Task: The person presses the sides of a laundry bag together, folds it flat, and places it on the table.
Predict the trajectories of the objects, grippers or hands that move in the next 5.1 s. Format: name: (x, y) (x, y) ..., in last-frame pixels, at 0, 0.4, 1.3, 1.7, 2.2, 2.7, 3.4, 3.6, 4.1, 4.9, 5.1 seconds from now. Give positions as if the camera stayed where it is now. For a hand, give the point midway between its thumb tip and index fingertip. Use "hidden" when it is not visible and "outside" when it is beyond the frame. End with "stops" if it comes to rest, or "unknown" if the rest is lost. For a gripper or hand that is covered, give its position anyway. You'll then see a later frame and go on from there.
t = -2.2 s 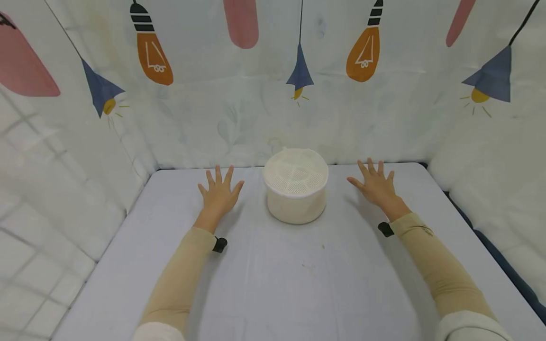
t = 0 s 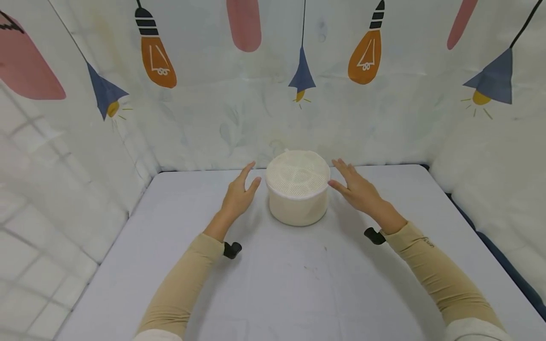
left hand: (248, 169) (250, 170) (255, 171) (258, 175) (261, 177) (262, 178) (262, 180) stops
right hand: (324, 171) (321, 171) (320, 173) (320, 175) (319, 177) (320, 178) (319, 179) (319, 179) (318, 181) stops

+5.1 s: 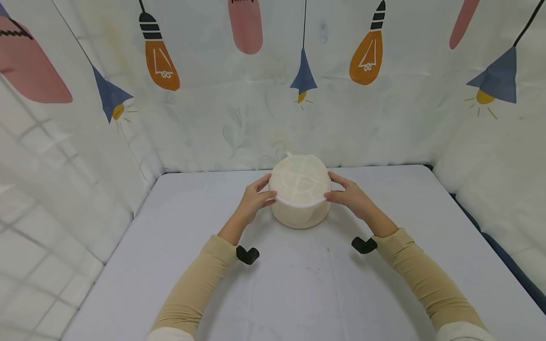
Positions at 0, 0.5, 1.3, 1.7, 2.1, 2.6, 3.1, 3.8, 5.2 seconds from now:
left hand: (265, 184) (265, 186) (265, 188) (265, 189) (264, 190) (265, 192) stops
right hand: (320, 184) (319, 186) (318, 188) (318, 190) (317, 191) (317, 193) stops

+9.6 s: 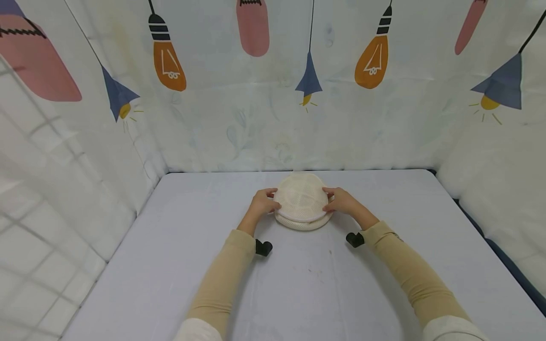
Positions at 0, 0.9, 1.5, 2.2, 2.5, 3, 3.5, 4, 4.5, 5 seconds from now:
left hand: (270, 199) (270, 198) (271, 198) (272, 201) (272, 201) (271, 201) (271, 200) (271, 195) (278, 191) (286, 200)
right hand: (316, 199) (317, 197) (315, 196) (314, 198) (314, 198) (314, 198) (313, 196) (310, 194) (303, 193) (298, 198)

